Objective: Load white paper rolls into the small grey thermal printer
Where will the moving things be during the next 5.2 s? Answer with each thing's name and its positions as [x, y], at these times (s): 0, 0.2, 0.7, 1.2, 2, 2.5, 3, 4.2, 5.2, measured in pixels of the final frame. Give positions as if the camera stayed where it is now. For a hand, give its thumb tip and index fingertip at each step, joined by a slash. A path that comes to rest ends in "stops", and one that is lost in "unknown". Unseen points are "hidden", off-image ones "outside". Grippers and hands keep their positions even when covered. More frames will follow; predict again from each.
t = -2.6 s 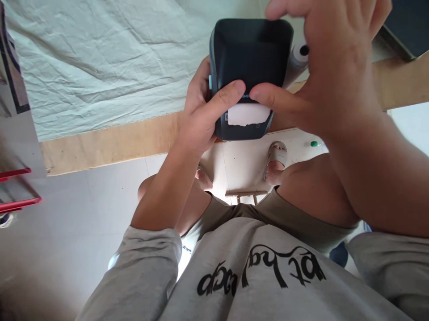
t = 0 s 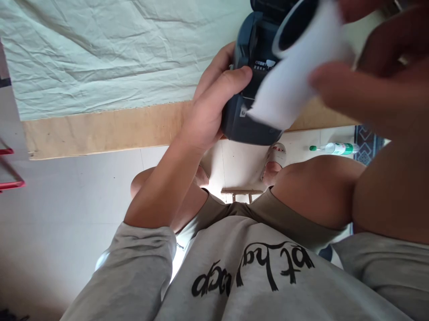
small grey thermal printer: [255, 82] [265, 79] [269, 79] [271, 76] [272, 76] [271, 76] [270, 79] [280, 75] [273, 68]
white paper roll with wide core: hidden hidden [400, 10] [375, 27] stops
white paper roll with narrow core: [324, 55] [324, 55] [324, 55] [324, 55] [334, 62] [323, 54] [308, 42] hidden hidden
left hand: [246, 66]/[266, 66] [249, 63]/[267, 59] [249, 65]/[264, 55] [250, 65]/[269, 58] [250, 65]/[266, 52] [250, 64]/[263, 56] [254, 63]/[278, 57] [269, 99]/[276, 22] [234, 43]/[270, 29]

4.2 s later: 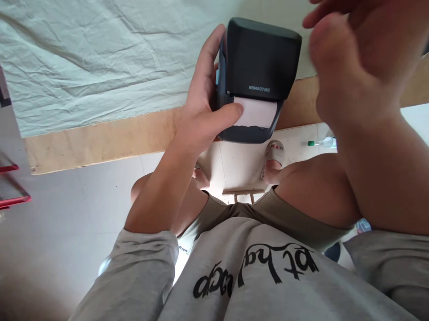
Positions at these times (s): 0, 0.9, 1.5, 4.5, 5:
small grey thermal printer: [256, 80] [251, 73] [246, 76] [248, 71] [247, 71]
white paper roll with wide core: [345, 28] [345, 28] [345, 28] [345, 28] [336, 22]
left hand: [247, 104]/[246, 32] [212, 54]/[242, 39] [214, 61]/[222, 82] [221, 58]/[240, 56] [222, 60]/[239, 59]

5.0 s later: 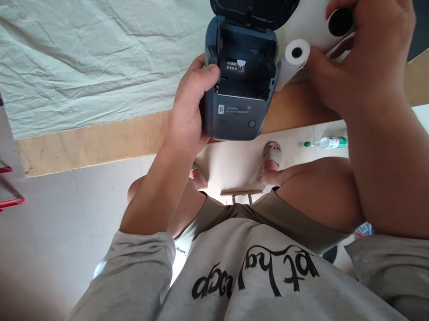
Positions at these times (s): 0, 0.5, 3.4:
white paper roll with wide core: [326, 29] [337, 27] hidden
left hand: [215, 65]/[233, 64] [215, 65]/[230, 63] [240, 102]/[234, 66]
right hand: [315, 64]/[325, 21] [331, 57]/outside unknown

